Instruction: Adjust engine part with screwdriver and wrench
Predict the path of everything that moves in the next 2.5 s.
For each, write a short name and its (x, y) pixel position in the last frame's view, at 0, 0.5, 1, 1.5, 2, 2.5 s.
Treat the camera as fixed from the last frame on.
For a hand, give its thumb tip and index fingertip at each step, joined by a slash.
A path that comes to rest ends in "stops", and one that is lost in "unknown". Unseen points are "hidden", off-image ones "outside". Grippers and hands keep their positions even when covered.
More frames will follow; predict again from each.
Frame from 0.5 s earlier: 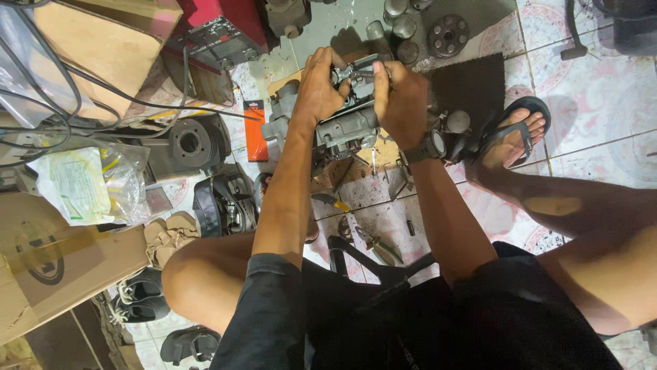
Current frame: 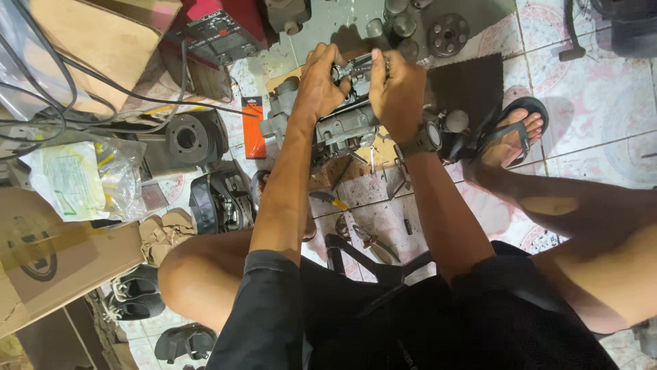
small black and yellow screwdriver: (368, 64) (377, 68) (386, 130) (390, 155) (403, 163) (406, 157)
small metal wrench: (340, 71) (339, 72) (339, 100) (381, 177) stops
left hand: (343, 80)/(340, 68) (345, 80)/(340, 65) (351, 101)/(349, 85) (395, 173)/(394, 173) (386, 180)/(384, 180) (386, 185)/(388, 182)
right hand: (374, 52)/(372, 69) (381, 54)/(380, 85) (458, 108)/(464, 136) (386, 169)/(389, 169) (383, 175)/(392, 171) (404, 164)/(404, 162)

